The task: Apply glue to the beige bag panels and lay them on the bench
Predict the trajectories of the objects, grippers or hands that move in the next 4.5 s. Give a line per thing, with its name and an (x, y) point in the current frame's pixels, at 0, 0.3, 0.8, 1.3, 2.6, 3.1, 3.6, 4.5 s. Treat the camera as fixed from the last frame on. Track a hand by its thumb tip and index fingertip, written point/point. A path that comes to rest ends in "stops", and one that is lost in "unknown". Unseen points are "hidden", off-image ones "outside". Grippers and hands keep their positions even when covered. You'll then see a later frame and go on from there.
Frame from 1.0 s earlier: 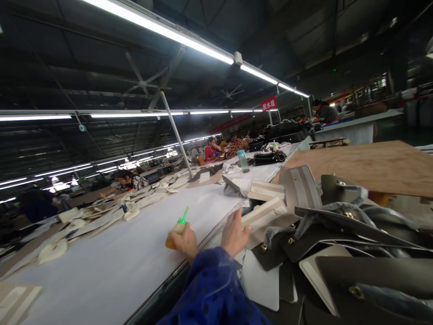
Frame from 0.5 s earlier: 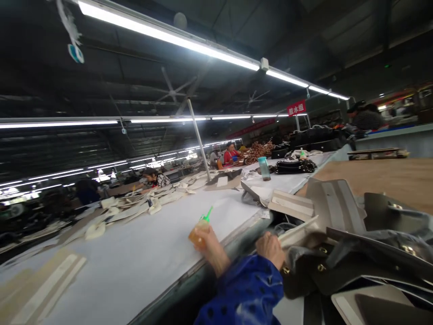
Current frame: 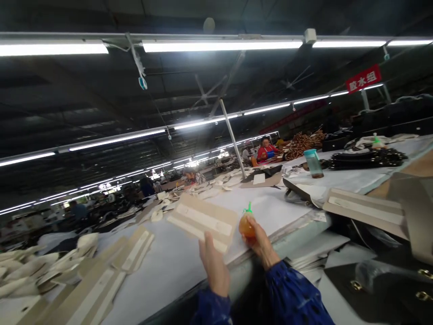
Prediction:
amber glue bottle with green nozzle: (247, 226) (244, 226) (240, 228) (246, 218) (243, 227) (243, 225) (248, 237) (247, 259)
beige bag panel with white strip: (202, 221) (190, 264) (197, 267) hidden (212, 246) (211, 244) (211, 263) (224, 283)
left hand: (211, 234)/(210, 229) (213, 277)/(216, 280) (176, 271)/(171, 266) unknown
right hand: (246, 216)/(243, 219) (244, 218)/(243, 218) (237, 220)/(237, 220) (244, 215)/(246, 213) (245, 219)/(243, 217) (247, 215)/(235, 220) (254, 233)/(255, 223) (246, 269)/(256, 236)

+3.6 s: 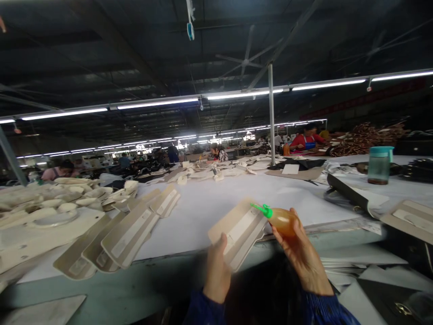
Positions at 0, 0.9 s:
amber glue bottle with green nozzle: (283, 221) (283, 241)
beige bag panel with white strip: (239, 232) (257, 253)
left hand: (227, 231)/(230, 230) (246, 246)/(253, 239)
right hand: (293, 220)/(291, 210) (283, 250)/(296, 223)

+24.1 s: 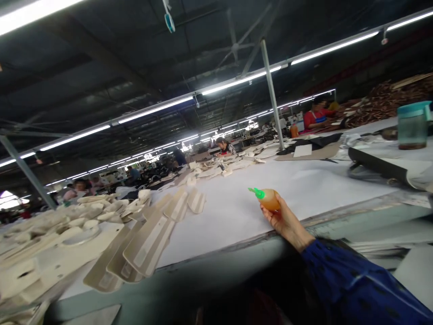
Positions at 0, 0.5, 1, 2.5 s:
amber glue bottle with green nozzle: (269, 200) (292, 194) (315, 190) (323, 232)
beige bag panel with white strip: hidden hidden (262, 216) (287, 250)
right hand: (274, 196)/(268, 196) (300, 189)/(291, 187) (327, 188)/(311, 182) (328, 233)/(318, 210)

